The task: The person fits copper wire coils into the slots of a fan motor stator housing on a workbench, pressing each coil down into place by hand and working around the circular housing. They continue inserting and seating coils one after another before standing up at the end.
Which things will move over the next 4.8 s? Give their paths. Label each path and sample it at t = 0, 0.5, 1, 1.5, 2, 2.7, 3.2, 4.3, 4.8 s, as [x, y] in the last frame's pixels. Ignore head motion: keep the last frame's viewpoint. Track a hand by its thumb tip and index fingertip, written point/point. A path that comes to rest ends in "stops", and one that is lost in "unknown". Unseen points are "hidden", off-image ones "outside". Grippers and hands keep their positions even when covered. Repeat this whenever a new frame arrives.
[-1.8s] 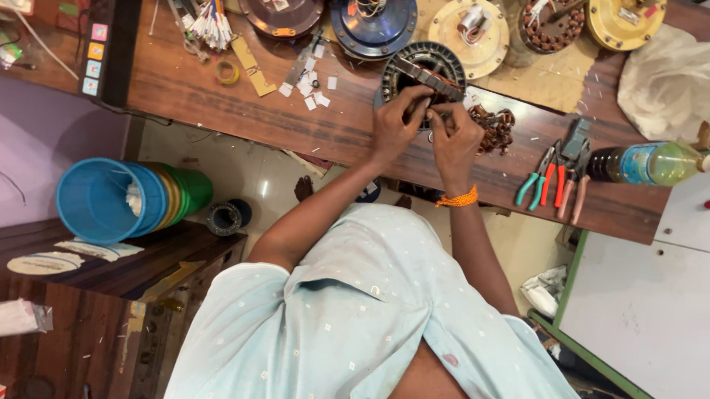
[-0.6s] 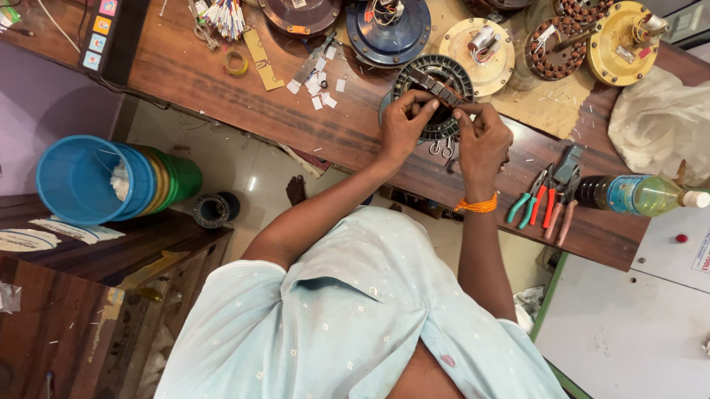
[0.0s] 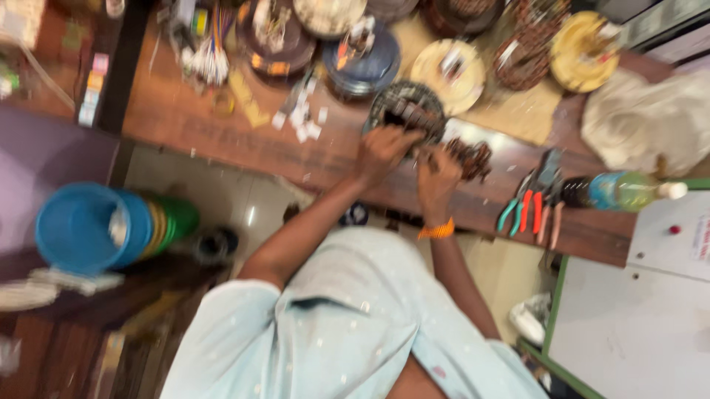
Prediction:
left hand: [408, 144]/[419, 132] [408, 137]/[407, 132] [410, 136]/[408, 132] [410, 137]/[408, 133] [410, 132]/[409, 134] [413, 128]/[410, 130] [413, 127]/[407, 131] [420, 132]/[441, 93] [418, 146]/[419, 137]
right hand: [420, 153]/[422, 152] [435, 160]/[436, 156] [433, 160]/[432, 158] [431, 162]/[434, 156] [432, 108]/[434, 108] [439, 128]/[442, 128] [444, 110]/[448, 112] [430, 137]/[435, 135] [427, 156]/[429, 153]

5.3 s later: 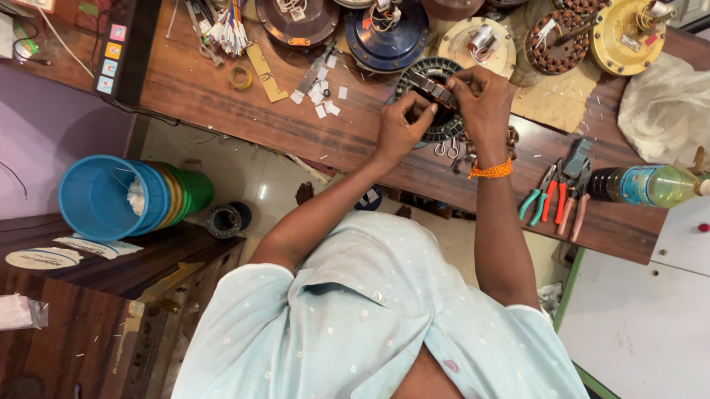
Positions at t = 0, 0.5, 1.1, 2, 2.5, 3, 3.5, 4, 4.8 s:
fan stator with copper coils: [434, 90] [437, 90] [440, 94] [441, 92] [442, 93] [434, 86] [438, 87] [440, 91] [448, 100]
left hand: [434, 105]/[428, 109] [436, 105]/[431, 105] [442, 120]/[442, 114] [441, 106]/[438, 110] [443, 126]/[448, 116] [440, 105]/[439, 106] [443, 102]/[439, 107] [441, 107]/[437, 107] [439, 111]/[456, 86]
right hand: [452, 79]/[455, 77] [464, 112]/[469, 113] [454, 134]/[458, 132] [468, 114]/[472, 117] [446, 131]/[450, 133] [456, 82]/[458, 80] [466, 78]/[469, 76] [462, 112]/[468, 114] [456, 119]/[460, 120]

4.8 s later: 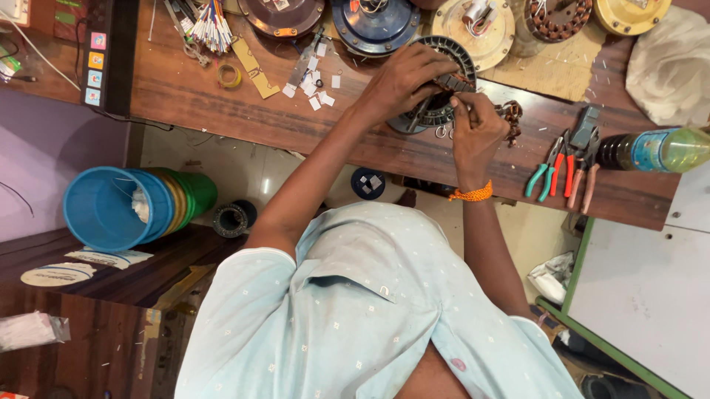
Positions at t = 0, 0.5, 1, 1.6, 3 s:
left hand: [437, 91]/[453, 64] [330, 74]/[314, 59] [266, 79]/[275, 79] [319, 101]/[322, 102] [333, 146]/[328, 147]
right hand: [455, 98]/[459, 99] [448, 120]/[448, 113] [423, 209]/[423, 206] [473, 208]/[466, 212] [420, 190]/[415, 190]

